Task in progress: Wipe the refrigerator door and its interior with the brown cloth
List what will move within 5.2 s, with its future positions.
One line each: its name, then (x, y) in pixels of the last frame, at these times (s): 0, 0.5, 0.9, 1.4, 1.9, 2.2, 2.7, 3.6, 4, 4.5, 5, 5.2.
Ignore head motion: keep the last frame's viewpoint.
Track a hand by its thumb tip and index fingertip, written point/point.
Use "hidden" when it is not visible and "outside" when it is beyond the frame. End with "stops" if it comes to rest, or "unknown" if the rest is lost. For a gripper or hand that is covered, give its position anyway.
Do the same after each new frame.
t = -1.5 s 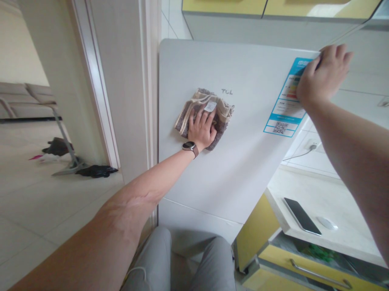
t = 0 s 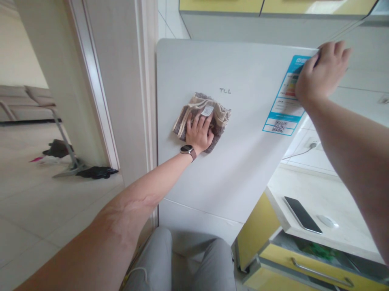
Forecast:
brown striped cloth: (202, 122) (201, 126) (200, 134) (197, 148) (196, 172) (197, 190) (205, 194) (247, 68) (243, 80) (242, 97) (240, 105) (239, 106)
left hand: (210, 130)/(212, 113) (209, 134)/(211, 117) (207, 142)/(209, 126) (204, 156)/(207, 144) (201, 181)/(206, 174) (199, 200)/(202, 199) (203, 201)/(212, 203) (256, 82)/(270, 53) (256, 90)/(266, 65) (247, 112)/(263, 86) (246, 118)/(261, 94) (245, 120)/(261, 97)
right hand: (313, 60)/(310, 58) (313, 60)/(310, 59) (314, 59)/(311, 57) (313, 59)/(311, 59) (313, 59)/(319, 57) (314, 58)/(317, 57) (313, 60)/(311, 61) (310, 56)/(303, 64) (311, 59)/(305, 60) stops

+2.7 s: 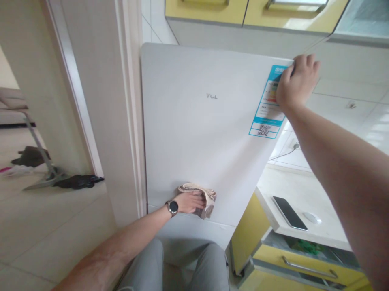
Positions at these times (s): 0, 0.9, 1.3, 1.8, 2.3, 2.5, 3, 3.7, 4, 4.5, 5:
brown striped cloth: (198, 200) (232, 76) (229, 87) (229, 103) (227, 110) (227, 112) (227, 115) (228, 122) (228, 125) (227, 131) (226, 137)
left hand: (196, 207)/(205, 208) (241, 88)/(253, 62) (241, 97)/(249, 73) (235, 117)/(248, 92) (234, 123)/(247, 100) (233, 125)/(246, 103) (233, 127)/(246, 107) (232, 134)/(245, 115) (231, 137)/(245, 119) (231, 142)/(244, 127) (231, 147)/(243, 134)

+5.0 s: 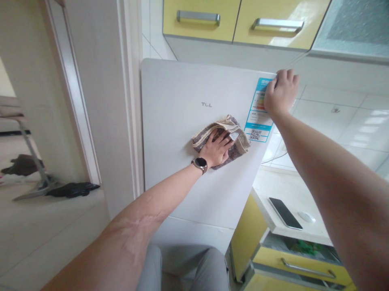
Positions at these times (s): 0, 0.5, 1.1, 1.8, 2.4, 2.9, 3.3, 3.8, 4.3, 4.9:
brown striped cloth: (221, 141) (221, 148) (220, 157) (221, 167) (220, 194) (218, 216) (248, 144) (253, 168) (236, 220) (228, 186)
left hand: (226, 151)/(236, 138) (226, 158)/(235, 147) (225, 166)/(234, 157) (225, 178)/(232, 171) (222, 205)/(230, 202) (219, 224)/(229, 225) (255, 152)/(264, 141) (259, 178)/(270, 169) (236, 228)/(246, 226) (232, 195)/(243, 189)

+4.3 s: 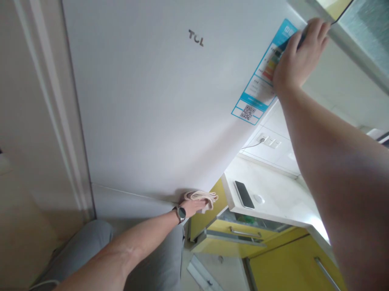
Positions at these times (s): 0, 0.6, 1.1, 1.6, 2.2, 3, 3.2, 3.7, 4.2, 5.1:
brown striped cloth: (201, 200) (200, 168) (214, 32) (195, 66) (177, 113) (161, 153) (155, 168) (147, 177) (180, 112) outside
left hand: (198, 207)/(208, 205) (202, 178)/(215, 173) (224, 68)/(246, 27) (204, 92)/(215, 60) (179, 134)/(192, 114) (163, 164)/(174, 158) (156, 178)/(164, 174) (150, 185)/(157, 183) (187, 125)/(198, 119) (214, 0)/outside
right hand: (298, 36)/(293, 33) (294, 42)/(290, 37) (295, 41)/(295, 33) (299, 31)/(311, 24) (302, 29)/(310, 25) (298, 35)/(304, 27) (295, 42)/(293, 35) (292, 36)/(284, 42) (292, 35)/(283, 42) (290, 44)/(285, 40)

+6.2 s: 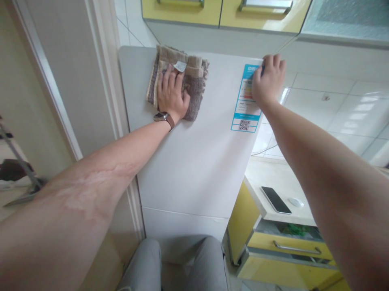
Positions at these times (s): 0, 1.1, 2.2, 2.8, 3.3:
brown striped cloth: (177, 82) (171, 95) (154, 123) (155, 161) (160, 181)
left hand: (192, 94)/(185, 72) (182, 106)/(176, 88) (161, 132)/(156, 118) (161, 168)/(159, 164) (164, 188)/(169, 180)

